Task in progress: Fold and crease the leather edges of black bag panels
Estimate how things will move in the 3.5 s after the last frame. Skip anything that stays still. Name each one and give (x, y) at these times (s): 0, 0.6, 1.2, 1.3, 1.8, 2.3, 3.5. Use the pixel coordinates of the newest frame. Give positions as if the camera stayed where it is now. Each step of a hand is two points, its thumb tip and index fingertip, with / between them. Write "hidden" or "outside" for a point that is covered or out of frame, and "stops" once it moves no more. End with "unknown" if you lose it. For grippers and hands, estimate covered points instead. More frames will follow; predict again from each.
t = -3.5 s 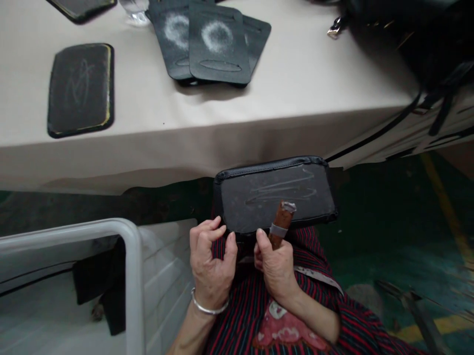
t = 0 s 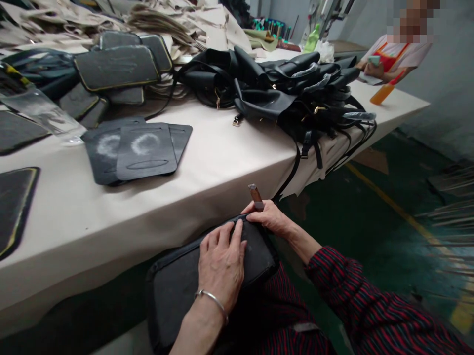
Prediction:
brown taped creasing tool: (256, 198) (263, 207) (277, 239) (286, 244) (240, 317) (223, 316) (299, 257)
black bag with grey glue-streaked base: (211, 276) (215, 274) (214, 271) (213, 274) (198, 285) (190, 298) (211, 283)
left hand: (243, 242)/(242, 223) (252, 258)/(243, 228) (188, 347)/(138, 352) (190, 342)/(136, 347) (193, 321)/(166, 325) (156, 348)/(159, 329) (186, 328)/(160, 315)
right hand: (248, 218)/(244, 216) (252, 223)/(248, 217) (261, 259)/(265, 229) (264, 258)/(270, 236) (209, 321)/(228, 340) (180, 323)/(202, 341) (282, 267)/(287, 260)

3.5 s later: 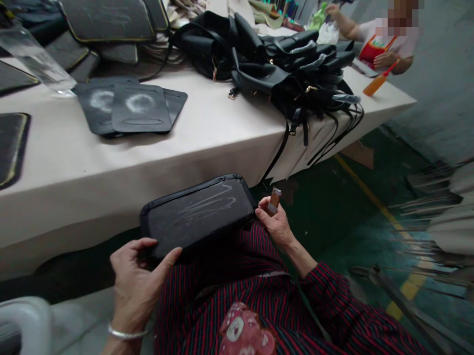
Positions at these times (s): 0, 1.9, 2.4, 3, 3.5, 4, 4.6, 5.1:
brown taped creasing tool: (273, 202) (255, 179) (260, 168) (247, 169) (250, 171) (251, 172) (244, 172) (245, 172)
black bag with grey glue-streaked base: (199, 217) (203, 201) hidden hidden hidden hidden hidden hidden
black leather panel with oval marks: (141, 108) (42, 76) (190, 227) (204, 228) (218, 222) (220, 223) (208, 227) (207, 224)
left hand: (176, 247)/(153, 240) (20, 50)/(15, 51) (148, 220)/(139, 205) (143, 209)/(138, 210) (140, 205)/(142, 205) (141, 205)/(142, 207) (145, 203)/(145, 196) (166, 204)/(156, 198)
right hand: (258, 208)/(264, 206) (243, 174)/(236, 171) (243, 181)/(244, 178) (235, 177)/(233, 170) (235, 179)/(238, 174) (235, 181)/(238, 174) (233, 177)/(232, 171) (237, 177)/(233, 171)

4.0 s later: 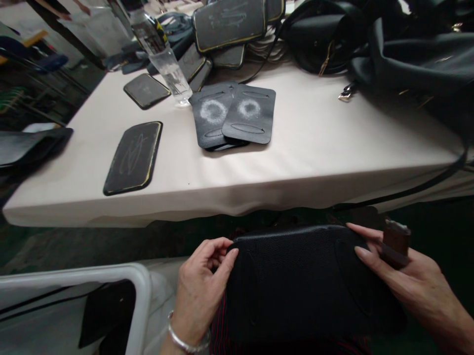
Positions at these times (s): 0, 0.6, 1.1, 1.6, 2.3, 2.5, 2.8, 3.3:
brown taped creasing tool: (395, 246) (385, 245) (385, 245) (379, 238) (377, 238) (379, 238) (367, 236) (284, 300)
black leather panel with oval marks: (307, 286) (320, 295) (338, 296) (342, 301) (343, 301) (348, 310) (332, 311) (307, 314)
left hand: (234, 251)/(232, 246) (240, 252)/(236, 233) (261, 260)/(244, 234) (262, 258)/(244, 234) (273, 264)/(249, 234) (285, 268)/(247, 235) (282, 264)/(246, 236) (277, 264)/(244, 239)
right hand: (358, 249)/(353, 229) (361, 248)/(350, 227) (369, 249)/(355, 231) (364, 238)/(351, 226) (364, 240)/(354, 233) (365, 240)/(357, 239) (364, 241)/(364, 242) outside/(293, 286)

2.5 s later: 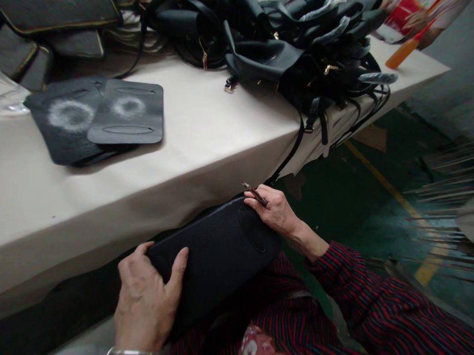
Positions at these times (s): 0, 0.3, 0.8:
brown taped creasing tool: (256, 194) (251, 196) (192, 280)
black leather panel with oval marks: (215, 258) (214, 260) (202, 251)
right hand: (246, 200)/(246, 201) (247, 201)/(253, 201) (216, 313)/(197, 263)

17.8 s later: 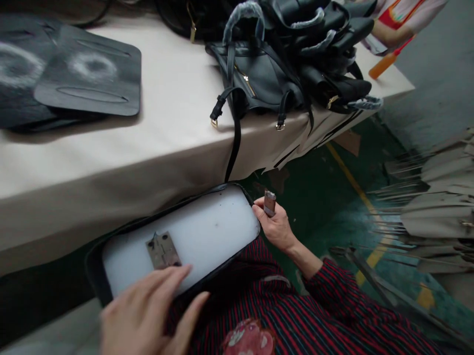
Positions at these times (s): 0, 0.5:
black bag shell with open bottom: (174, 247) (180, 259)
left hand: (209, 292)/(203, 264) (229, 271)/(237, 274)

